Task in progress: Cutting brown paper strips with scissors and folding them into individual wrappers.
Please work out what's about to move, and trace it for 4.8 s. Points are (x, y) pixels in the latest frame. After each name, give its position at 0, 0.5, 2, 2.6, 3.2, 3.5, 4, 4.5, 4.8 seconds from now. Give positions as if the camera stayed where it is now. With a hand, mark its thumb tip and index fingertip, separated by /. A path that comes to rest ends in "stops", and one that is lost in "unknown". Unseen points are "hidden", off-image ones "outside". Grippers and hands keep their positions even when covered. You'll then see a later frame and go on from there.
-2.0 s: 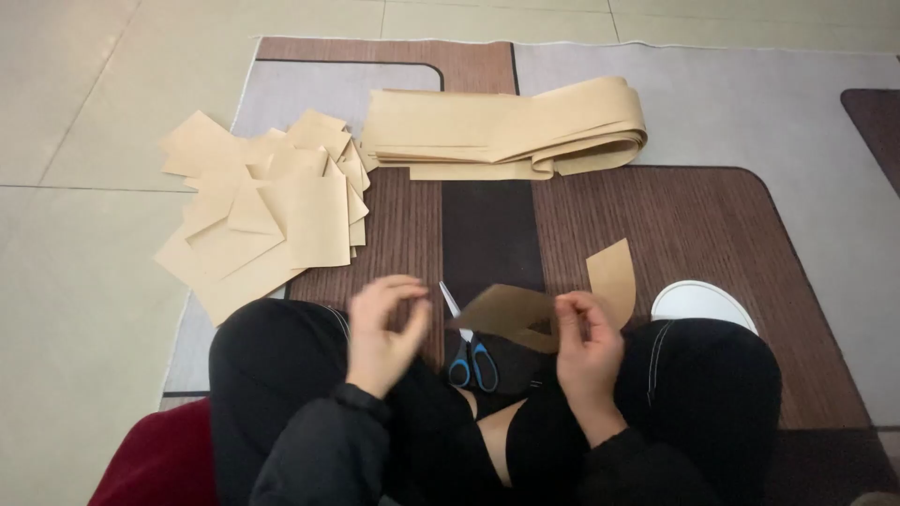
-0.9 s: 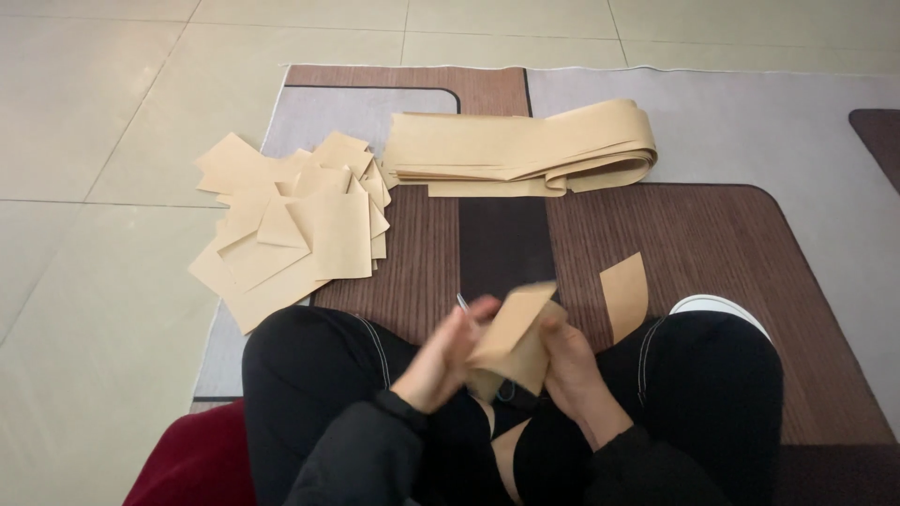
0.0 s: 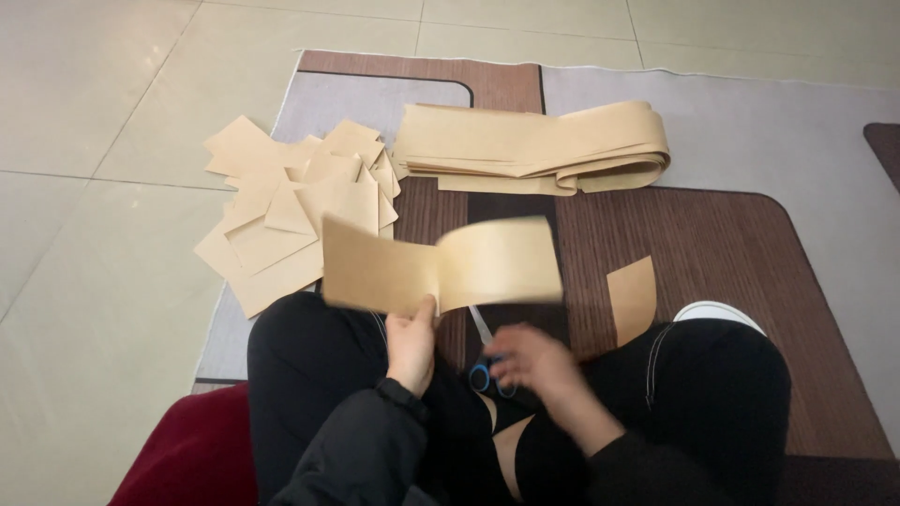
scissors with black and blue handles: (488, 351) (491, 350) (471, 358) stops
brown paper strip: (439, 270) (433, 278) (465, 283) (466, 289) stops
left hand: (431, 289)/(421, 288) (420, 283)/(416, 280) (463, 301)/(457, 297) (471, 307)/(466, 300) stops
right hand: (508, 336)/(497, 337) (480, 380)/(499, 357) (490, 385)/(476, 364) (491, 382)/(475, 367) (493, 381)/(479, 369) stops

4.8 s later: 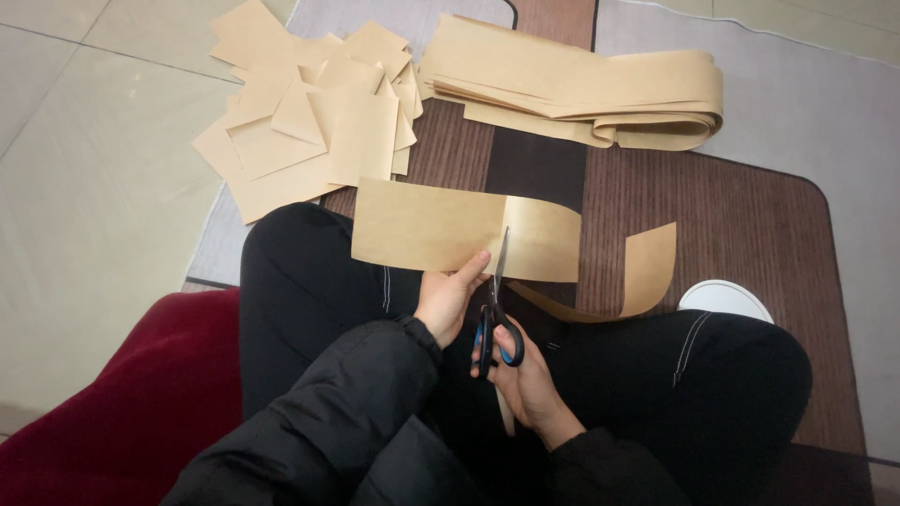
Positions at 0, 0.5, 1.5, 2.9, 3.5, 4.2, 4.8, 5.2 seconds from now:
scissors with black and blue handles: (494, 306) (493, 305) (491, 306) (503, 306) (507, 303) stops
brown paper strip: (482, 233) (482, 234) (476, 229) (484, 249) stops

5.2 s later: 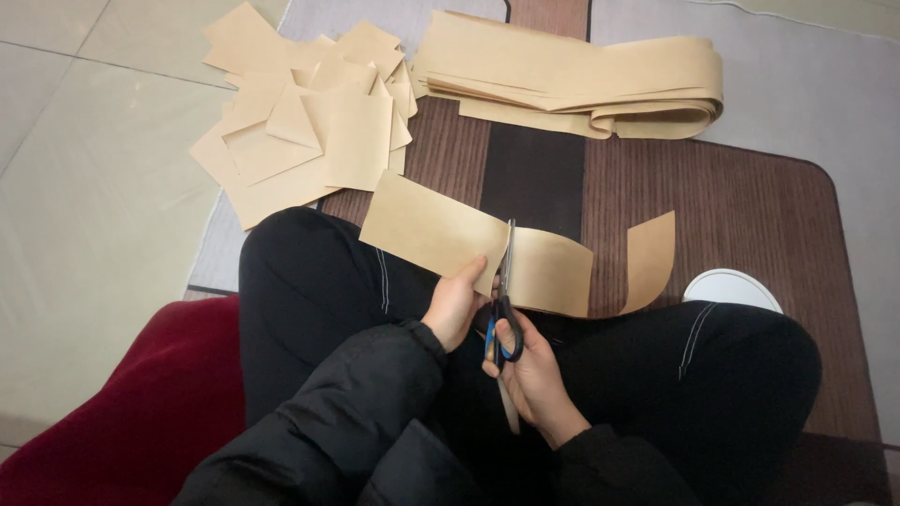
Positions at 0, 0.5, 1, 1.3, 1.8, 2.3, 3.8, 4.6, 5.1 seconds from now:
scissors with black and blue handles: (503, 298) (480, 315) (480, 295) (484, 267) (491, 257) (487, 230) stops
brown paper strip: (485, 250) (456, 228) (353, 110) stops
brown paper strip: (641, 287) (641, 287) (641, 287) (641, 287) (641, 287) (624, 293) (493, 238) (519, 280) (524, 291)
left hand: (481, 257)/(483, 241) (459, 235)/(451, 219) (385, 131)/(378, 122) (369, 131)/(352, 133) (382, 149)/(377, 155) (470, 232)/(477, 229) (456, 207)/(464, 216) (499, 242)/(501, 246) (509, 259)/(505, 251)
right hand: (503, 322)/(487, 310) (475, 339)/(474, 315) (471, 323)/(483, 299) (481, 289)/(489, 269) (501, 295)/(479, 280) (581, 289)/(572, 280) (554, 271)/(551, 287) (583, 271)/(561, 274) (578, 273)/(580, 270)

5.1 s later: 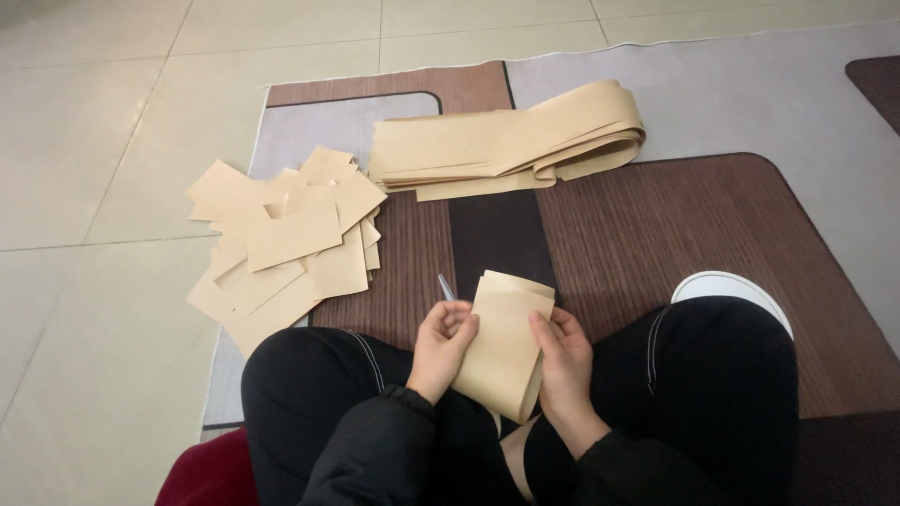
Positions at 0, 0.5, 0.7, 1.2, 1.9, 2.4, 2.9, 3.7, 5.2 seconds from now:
brown paper strip: (502, 344) (502, 347) (505, 347) (507, 345) (508, 345) (504, 345) (508, 347) (505, 359) (480, 316)
left hand: (476, 318)/(471, 312) (484, 316)/(484, 315) (486, 316)/(487, 314) (486, 318)/(487, 316) (488, 317)/(488, 315) (484, 315)/(485, 315) (485, 315)/(487, 315) (481, 337)/(479, 332) (412, 305)/(416, 315)
right hand: (536, 317)/(541, 312) (531, 315)/(535, 308) (535, 310)/(531, 314) (540, 310)/(535, 316) (542, 307)/(537, 314) (539, 309)/(534, 315) (541, 308)/(538, 315) (524, 300)/(520, 303) (546, 303)/(541, 303)

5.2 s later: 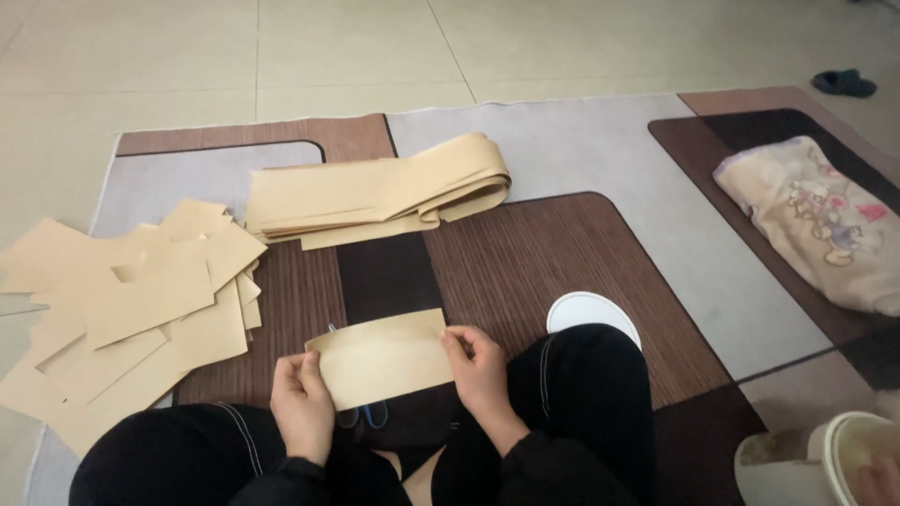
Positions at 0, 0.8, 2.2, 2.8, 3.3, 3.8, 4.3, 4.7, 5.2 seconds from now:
scissors with black and blue handles: (360, 410) (360, 410) (360, 410) (360, 410) (360, 410) (360, 410) (360, 410) (360, 410) (339, 392)
brown paper strip: (382, 357) (369, 353) (393, 371) (407, 375) (401, 387) (369, 335) (390, 371) (381, 329) (335, 328)
left hand: (309, 356)/(314, 367) (320, 357)/(322, 353) (360, 375)/(361, 372) (360, 370)/(363, 369) (368, 378)/(379, 363) (325, 362)/(309, 345) (412, 398)/(422, 373) (344, 356)/(345, 351) (314, 365)/(322, 357)
right hand: (445, 335)/(440, 335) (442, 341)/(453, 315) (438, 347)/(440, 346) (435, 350)/(431, 357) (407, 373)/(408, 355) (438, 347)/(432, 346) (432, 347)/(430, 354) (498, 316)/(463, 326) (378, 408)/(379, 393)

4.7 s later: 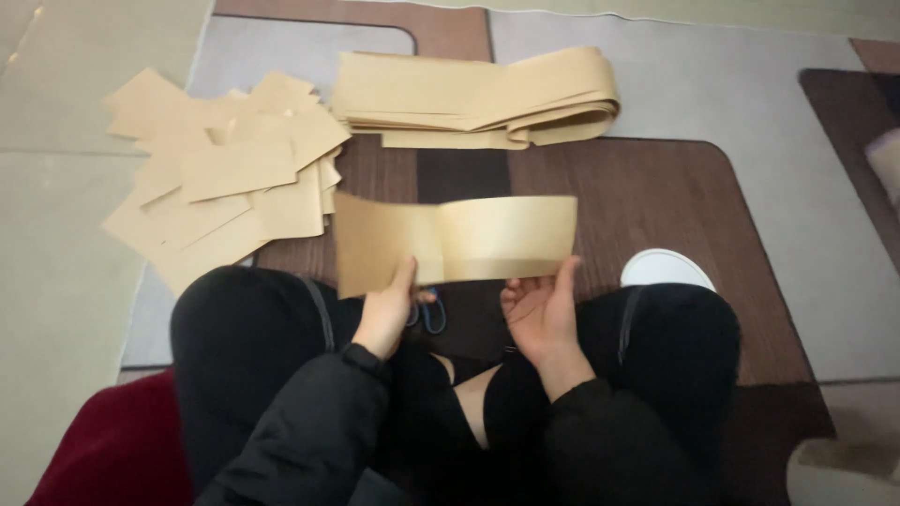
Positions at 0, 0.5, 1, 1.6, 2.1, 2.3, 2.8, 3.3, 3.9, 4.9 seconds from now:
scissors with black and blue handles: (426, 301) (425, 293) (417, 290) (426, 308) (431, 315) (437, 314) stops
brown paper strip: (450, 242) (403, 232) (348, 206) (356, 214) (373, 224) (405, 234) (414, 243) stops
left hand: (410, 261)/(409, 256) (378, 263)/(386, 258) (337, 236)/(330, 228) (358, 238)/(356, 237) (379, 244)/(370, 239) (406, 256)/(397, 256) (420, 263)/(410, 261) stops
right hand: (576, 254)/(535, 257) (427, 318)/(430, 304) (430, 312)/(444, 286) (449, 347)/(453, 314) (441, 347)/(438, 317) (445, 337)/(437, 318) (448, 329)/(442, 317) (449, 326)/(442, 318) (449, 326)/(443, 322) (446, 323)/(449, 334)

